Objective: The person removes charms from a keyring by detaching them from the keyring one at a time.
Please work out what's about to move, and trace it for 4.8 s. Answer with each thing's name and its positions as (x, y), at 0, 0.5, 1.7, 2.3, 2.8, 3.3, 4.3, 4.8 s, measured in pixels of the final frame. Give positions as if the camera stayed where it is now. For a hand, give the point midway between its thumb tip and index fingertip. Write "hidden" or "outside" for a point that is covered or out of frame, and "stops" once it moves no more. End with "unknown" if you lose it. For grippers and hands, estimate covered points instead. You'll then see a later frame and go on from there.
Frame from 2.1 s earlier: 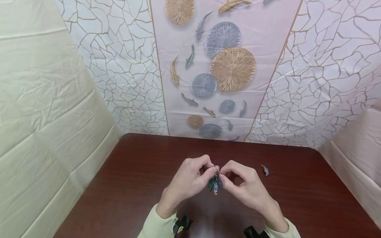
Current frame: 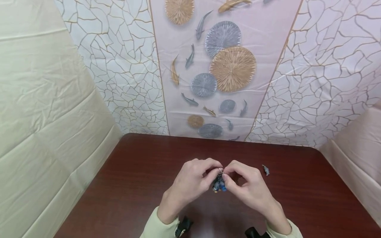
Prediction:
bright blue shark charm: (223, 187) (223, 188) (224, 186) (223, 187) (223, 187) (220, 187) (220, 187) (231, 183)
right hand: (226, 177) (227, 179) (227, 177) (227, 179) (227, 177) (226, 179) (225, 180) (236, 178)

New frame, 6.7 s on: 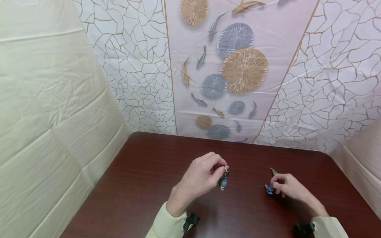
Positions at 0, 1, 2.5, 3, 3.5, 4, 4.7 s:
right hand: (273, 184) (279, 181) (268, 173) (259, 174) (254, 177) (238, 179) (230, 175)

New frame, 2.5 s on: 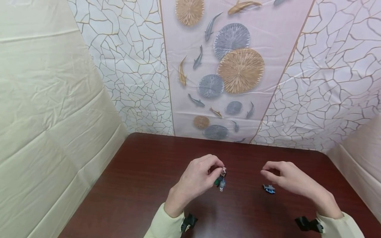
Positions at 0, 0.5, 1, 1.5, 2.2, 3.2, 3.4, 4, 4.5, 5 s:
right hand: (265, 173) (256, 175) (251, 177) (235, 179) (227, 176) (226, 177) (225, 178) (225, 177) (225, 177) (229, 175)

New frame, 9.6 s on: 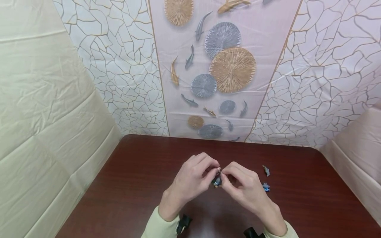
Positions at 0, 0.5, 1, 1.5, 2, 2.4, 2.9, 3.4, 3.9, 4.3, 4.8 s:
gray and blue figure charm: (217, 182) (217, 183) (216, 184) (217, 182) (235, 179) (241, 180) (248, 181) (255, 190) (261, 203) stops
right hand: (226, 176) (225, 176) (224, 177) (226, 177) (241, 174) (246, 174) (253, 175) (259, 183) (266, 196) stops

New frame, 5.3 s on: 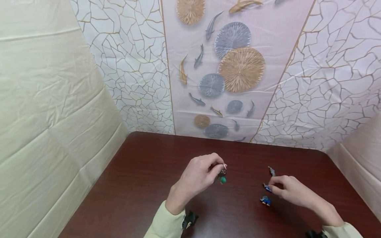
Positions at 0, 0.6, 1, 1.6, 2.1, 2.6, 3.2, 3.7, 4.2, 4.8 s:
right hand: (271, 187) (257, 183) (247, 180) (234, 177) (227, 179) (225, 182) (232, 177) (234, 175) (236, 175) (230, 175)

